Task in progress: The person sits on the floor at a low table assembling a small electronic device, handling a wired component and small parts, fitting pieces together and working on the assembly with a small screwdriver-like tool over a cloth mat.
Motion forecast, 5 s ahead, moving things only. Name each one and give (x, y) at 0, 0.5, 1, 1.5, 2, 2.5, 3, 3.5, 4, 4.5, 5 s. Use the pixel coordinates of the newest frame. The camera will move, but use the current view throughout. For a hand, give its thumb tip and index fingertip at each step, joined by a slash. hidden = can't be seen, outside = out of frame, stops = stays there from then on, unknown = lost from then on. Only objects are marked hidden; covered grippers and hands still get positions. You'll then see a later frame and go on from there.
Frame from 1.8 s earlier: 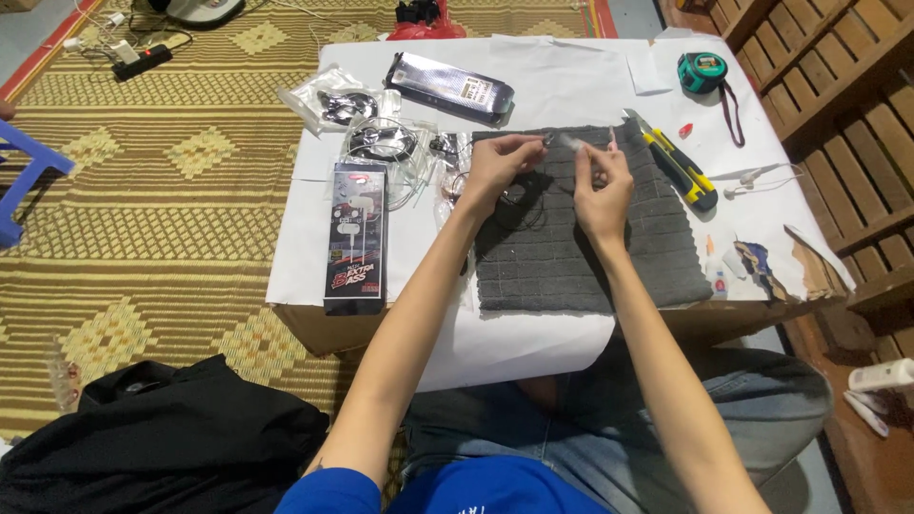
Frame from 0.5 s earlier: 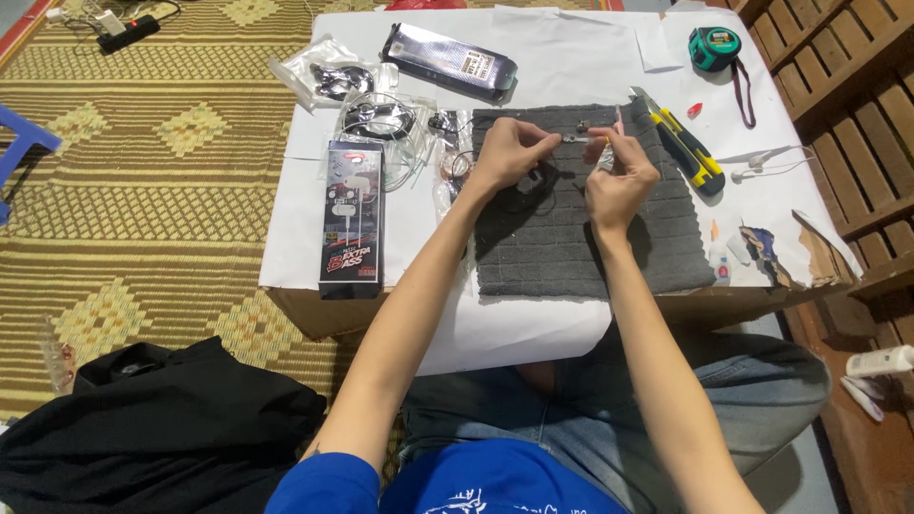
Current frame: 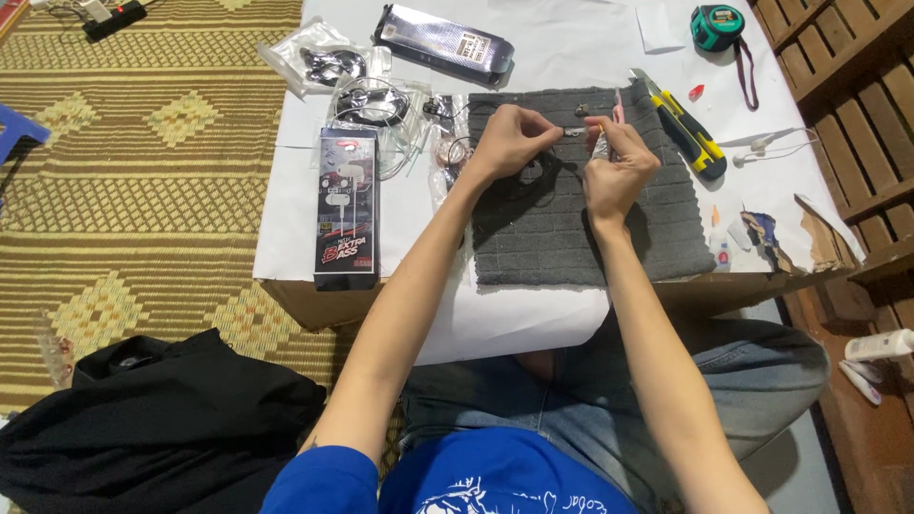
small glue tube: (600, 143) (593, 148) (589, 149) (590, 146) (592, 148) (594, 142) (598, 141) (602, 126) (601, 142) (598, 143) (581, 140)
right hand: (595, 128)/(582, 116) (591, 145)/(582, 117) (583, 140)/(576, 119) (586, 144)/(577, 118) (590, 136)/(576, 125) (594, 130)/(582, 119) (597, 127)/(586, 118) (599, 113)/(584, 102) (598, 134)/(587, 115) (597, 132)/(582, 115) (587, 132)/(573, 114)

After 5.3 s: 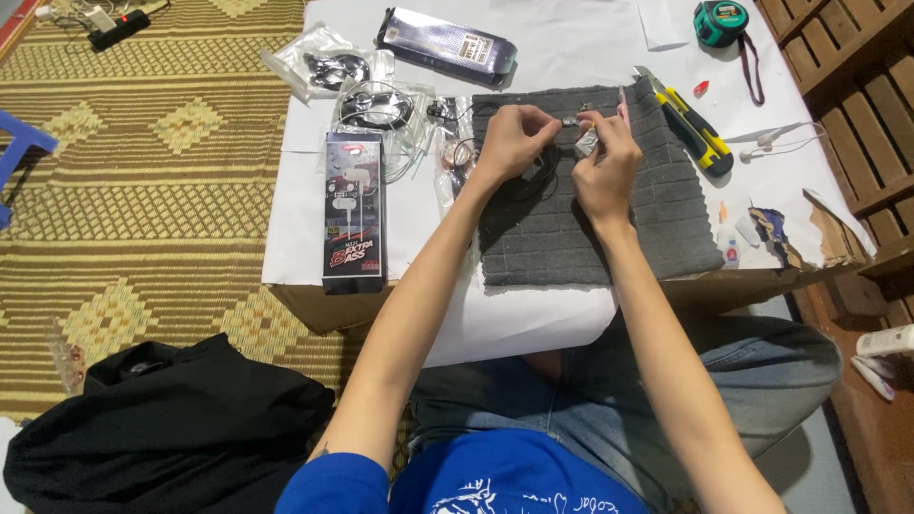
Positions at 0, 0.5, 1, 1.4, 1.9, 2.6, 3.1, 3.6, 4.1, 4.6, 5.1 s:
small glue tube: (587, 140) (590, 135) (587, 131) (596, 128) (603, 136) (608, 141) (606, 142) (603, 142) (600, 143) stops
left hand: (558, 126)/(557, 125) (557, 126)/(555, 125) (552, 125)/(549, 127) (550, 123)/(549, 126) (553, 127)/(550, 132) (556, 129)/(552, 136) (559, 131)/(551, 140) (555, 135)/(555, 135) stops
right hand: (593, 134)/(573, 115) (591, 132)/(587, 104) (571, 122)/(574, 127) (577, 120)/(580, 113) (588, 128)/(582, 115) (594, 132)/(588, 117) (590, 130)/(586, 118) (590, 136)/(582, 118) (587, 135)/(582, 117) stops

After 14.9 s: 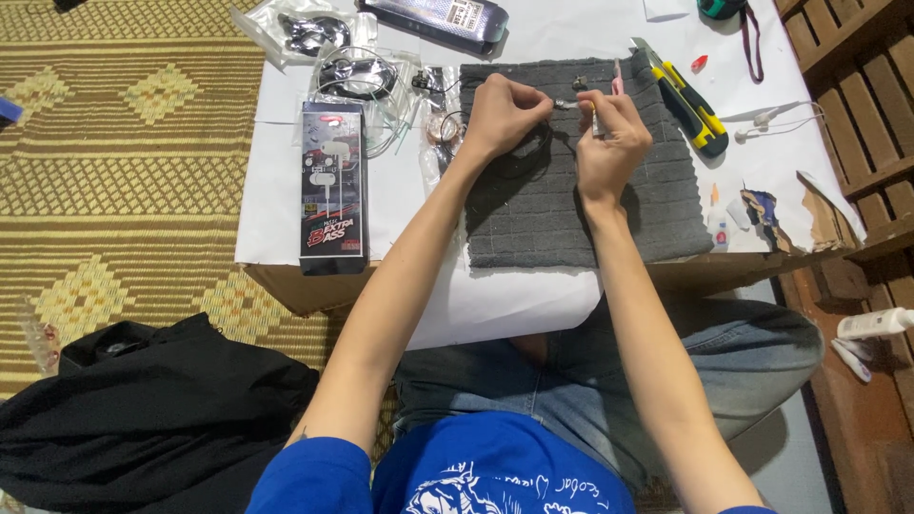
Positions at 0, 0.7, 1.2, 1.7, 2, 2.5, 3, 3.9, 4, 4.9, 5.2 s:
black wired earphone: (527, 144) (525, 143) (528, 135) (524, 133) (523, 134) (518, 133) (514, 128) (517, 129) (519, 131) stops
small glue tube: (594, 119) (593, 118) (628, 99) (693, 43) (683, 44) stops
left hand: (548, 106)/(550, 101) (548, 105)/(551, 99) (549, 98)/(550, 95) (548, 97)/(548, 95) (547, 97)/(546, 95) (544, 91)/(542, 91) (543, 75)/(541, 73) (545, 72)/(544, 65) (548, 75)/(547, 65) (555, 87)/(554, 70) (554, 86)/(554, 71)
right hand: (583, 106)/(577, 89) (586, 107)/(580, 91) (618, 84)/(615, 68) (689, 31)/(700, 39) (681, 40)/(696, 36) (663, 17)/(671, 25) (580, 65)/(595, 63) (577, 81)/(573, 74) (578, 79)/(574, 74) (570, 83)/(568, 77) (570, 83)/(568, 79)

